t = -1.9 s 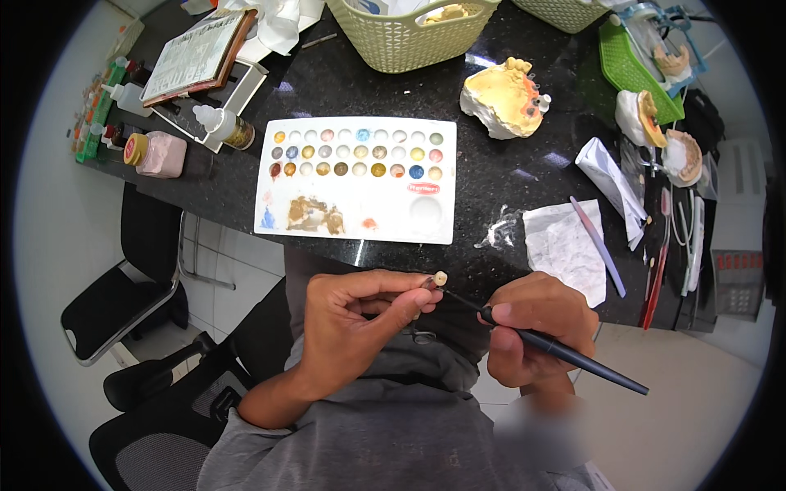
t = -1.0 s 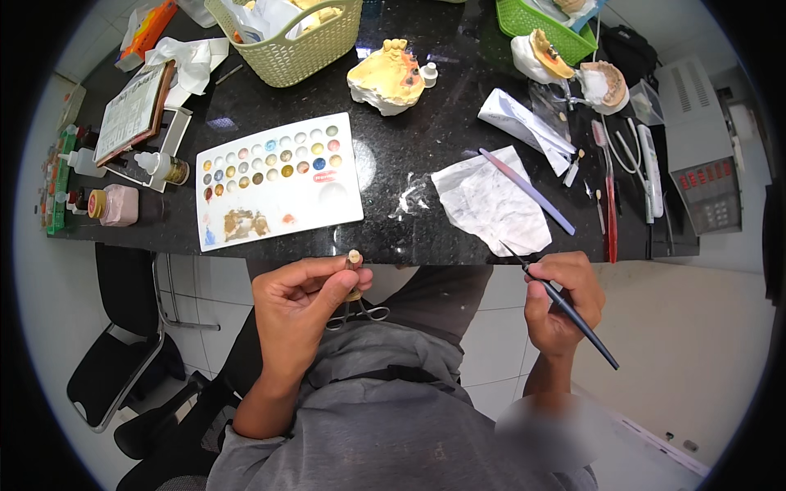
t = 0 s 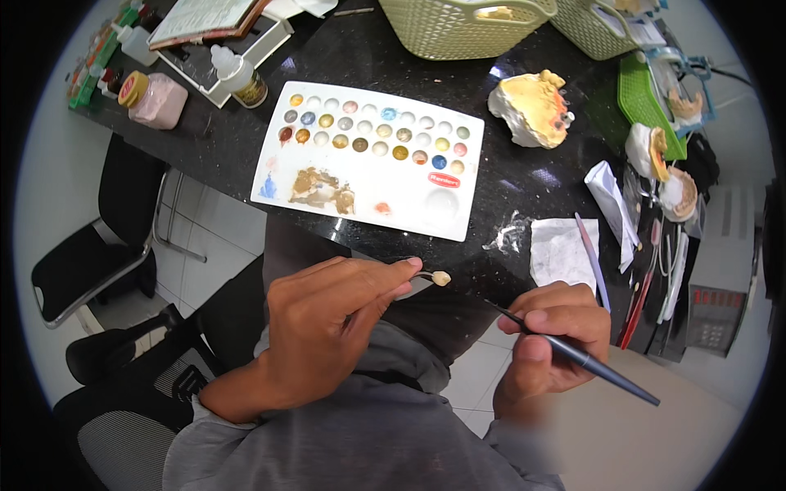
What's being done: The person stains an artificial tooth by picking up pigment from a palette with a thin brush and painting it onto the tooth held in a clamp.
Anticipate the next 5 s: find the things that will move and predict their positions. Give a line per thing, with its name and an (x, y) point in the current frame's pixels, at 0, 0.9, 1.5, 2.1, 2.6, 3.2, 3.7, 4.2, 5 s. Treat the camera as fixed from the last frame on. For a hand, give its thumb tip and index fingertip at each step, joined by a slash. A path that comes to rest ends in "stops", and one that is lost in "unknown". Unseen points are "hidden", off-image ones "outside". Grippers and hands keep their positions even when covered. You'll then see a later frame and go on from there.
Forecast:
thin dark blue brush: (571, 352) (546, 355) (573, 314) (459, 186) (364, 271) (497, 268) (513, 198) (445, 107) (420, 132)
metal clamp with artificial tooth: (387, 291) (395, 291) (340, 283) (275, 252) (272, 260) (270, 254) (283, 292) (267, 298) (264, 291)
left hand: (392, 282)/(408, 260) (396, 289)/(416, 264) (358, 284)/(363, 258) (280, 239)/(289, 219) (290, 245)/(290, 224) (297, 256)/(280, 228) (297, 301)/(293, 273) (271, 307)/(271, 280) (272, 307)/(272, 283)
right hand: (522, 331)/(538, 312) (486, 318)/(500, 310) (545, 294)/(562, 263) (411, 168)/(434, 136) (330, 247)/(343, 215) (462, 244)/(487, 208) (464, 187)/(480, 167) (386, 118)/(397, 120) (361, 143)/(373, 139)

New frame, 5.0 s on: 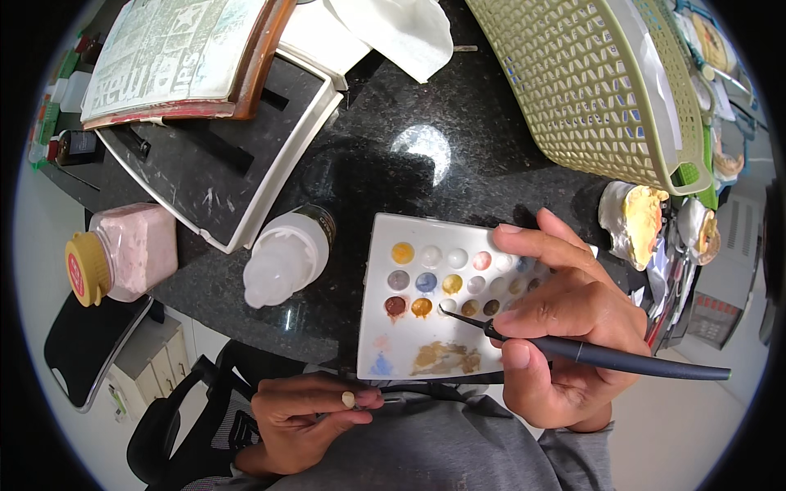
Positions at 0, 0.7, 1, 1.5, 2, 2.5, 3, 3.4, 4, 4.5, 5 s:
thin dark blue brush: (583, 352) (581, 358) (580, 358) (586, 407) (503, 435) (493, 431) (496, 435) stops
metal clamp with artificial tooth: (356, 403) (353, 402) (353, 402) (386, 405) (432, 381) stops
left hand: (368, 414)/(365, 396) (366, 417)/(364, 398) (368, 418)/(363, 398) (424, 407)/(421, 391) (440, 381)/(441, 370) stops
right hand: (511, 338)/(514, 317) (512, 346)/(515, 323) (511, 347)/(517, 324) (538, 425)/(557, 407) (472, 421)/(494, 423) (462, 414)/(483, 417) (464, 418)/(485, 419) (464, 420)/(485, 422) (467, 420)/(486, 424) stops

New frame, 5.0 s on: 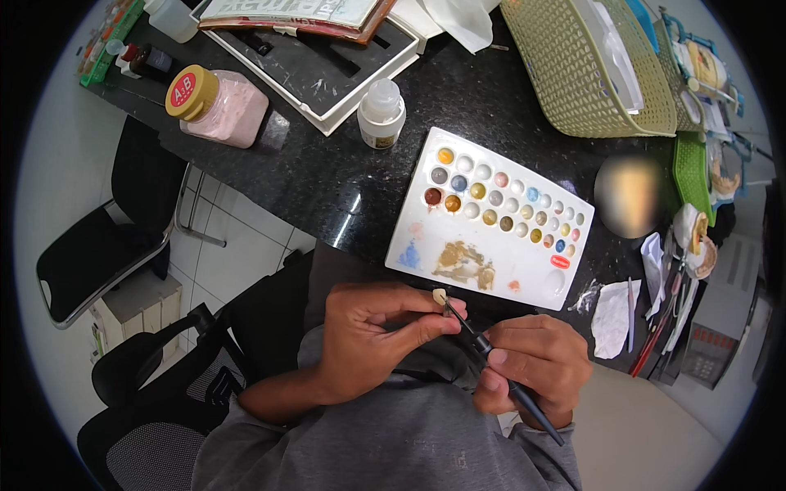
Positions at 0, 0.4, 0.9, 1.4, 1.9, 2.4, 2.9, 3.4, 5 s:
thin dark blue brush: (505, 374) (506, 374) (521, 384) (615, 186) (594, 204) (603, 226) (540, 364) (530, 364) (533, 359)
metal clamp with artificial tooth: (443, 322) (443, 323) (444, 322) (390, 320) (386, 323) (389, 316) (388, 305) stops
left hand: (449, 324)/(449, 310) (448, 324)/(451, 307) (447, 324)/(449, 307) (417, 329)/(412, 300) (406, 329)/(404, 295) (404, 323)/(405, 291) (405, 307)/(410, 283) stops
right hand: (478, 360)/(497, 351) (481, 360)/(498, 350) (501, 373)/(516, 357) (544, 192)/(556, 180) (506, 203)/(518, 192) (550, 240)/(576, 212) (486, 354)/(508, 339) (472, 348)/(495, 334) (472, 344)/(496, 328)

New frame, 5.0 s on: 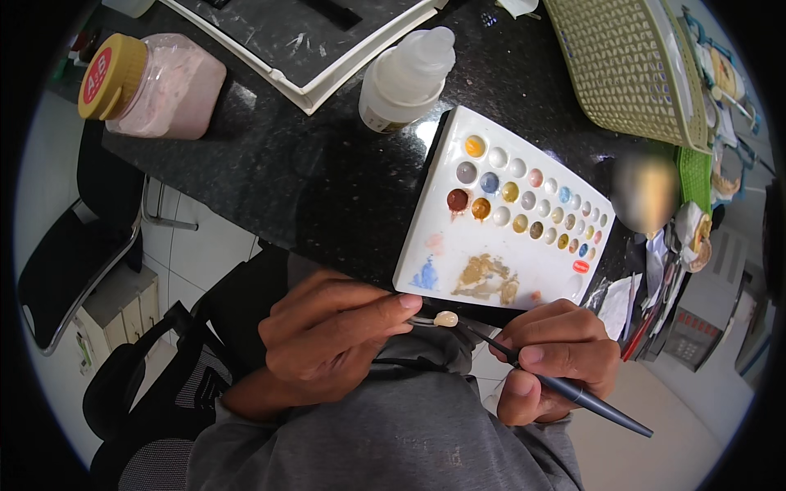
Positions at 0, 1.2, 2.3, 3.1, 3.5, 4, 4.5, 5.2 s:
thin dark blue brush: (559, 384) (645, 233) (544, 407) (531, 403) (529, 408) (533, 401) (529, 407) (536, 401)
metal clamp with artificial tooth: (393, 319) (376, 336) (384, 327) stops
left hand: (405, 317)/(416, 297) (408, 343)/(405, 323) (432, 319)/(441, 303) (438, 321)/(439, 304) (442, 324)/(441, 305) (442, 326)/(441, 306) (434, 321)/(442, 305) (434, 318)/(442, 304)
right hand: (490, 365)/(521, 354) (561, 208)/(566, 198) (490, 391)/(507, 381) (474, 375)/(493, 372) (473, 380)/(491, 377) (477, 374)/(496, 371) (472, 382)/(493, 377) (479, 375)/(498, 371)

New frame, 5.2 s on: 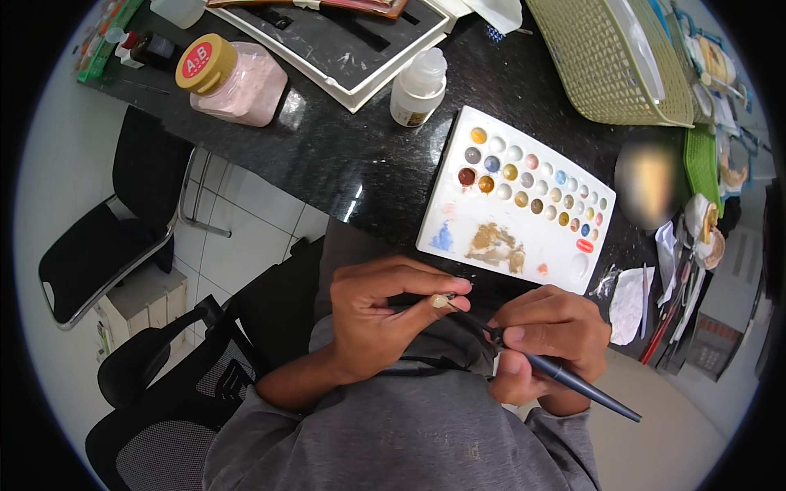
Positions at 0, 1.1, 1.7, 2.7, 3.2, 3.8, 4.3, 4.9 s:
thin dark blue brush: (547, 366) (576, 374) (573, 375) (621, 280) (626, 280) (626, 280) (626, 280) (627, 265)
metal clamp with artificial tooth: (408, 300) (420, 279) (421, 278) (523, 437) (544, 413) (590, 371) (600, 373) (504, 365)
left hand: (454, 297)/(461, 281) (447, 297)/(463, 272) (445, 295)/(464, 272) (551, 412)/(538, 399) (563, 389)/(552, 381) (590, 386)/(602, 356) (609, 375)/(603, 360) (514, 364)/(524, 337)
right hand: (493, 342)/(509, 331) (533, 349)/(553, 346) (530, 353)/(548, 348) (629, 319)/(635, 304) (548, 446)/(553, 426) (570, 409)/(582, 405) (673, 350)/(680, 342) (632, 310)/(643, 293)

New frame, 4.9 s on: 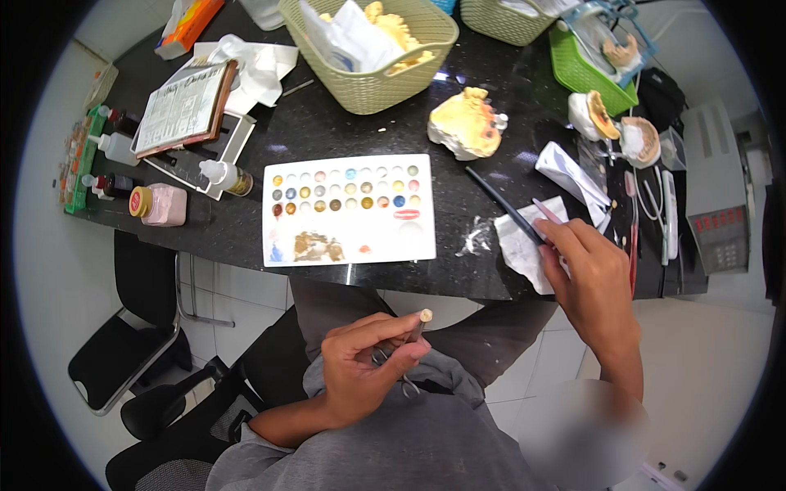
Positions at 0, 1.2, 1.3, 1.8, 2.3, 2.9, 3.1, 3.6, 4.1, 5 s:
thin dark blue brush: (512, 211) (478, 202) (477, 203) (503, 300) (506, 300) (453, 312) (432, 314) (429, 310) (426, 317) (443, 311)
metal clamp with artificial tooth: (407, 350) (368, 324) (368, 324) (375, 319) (374, 316) (381, 314) (381, 313) (381, 312) (381, 312) (367, 314)
left hand: (420, 347)/(417, 320) (377, 321)/(376, 297) (377, 319)/(376, 296) (378, 309)/(380, 291) (376, 304)/(379, 286) (382, 304)/(383, 283) (383, 302)/(383, 281) (384, 304)/(385, 280) (384, 303)/(384, 282) (362, 287)/(382, 279)
right hand: (552, 252)/(550, 228) (433, 201)/(439, 189) (433, 200)/(439, 188) (485, 277)/(498, 264) (477, 278)/(483, 268) (437, 297)/(444, 284) (411, 297)/(416, 286) (409, 296)/(416, 281) (406, 302)/(412, 285) (411, 289)/(416, 280)

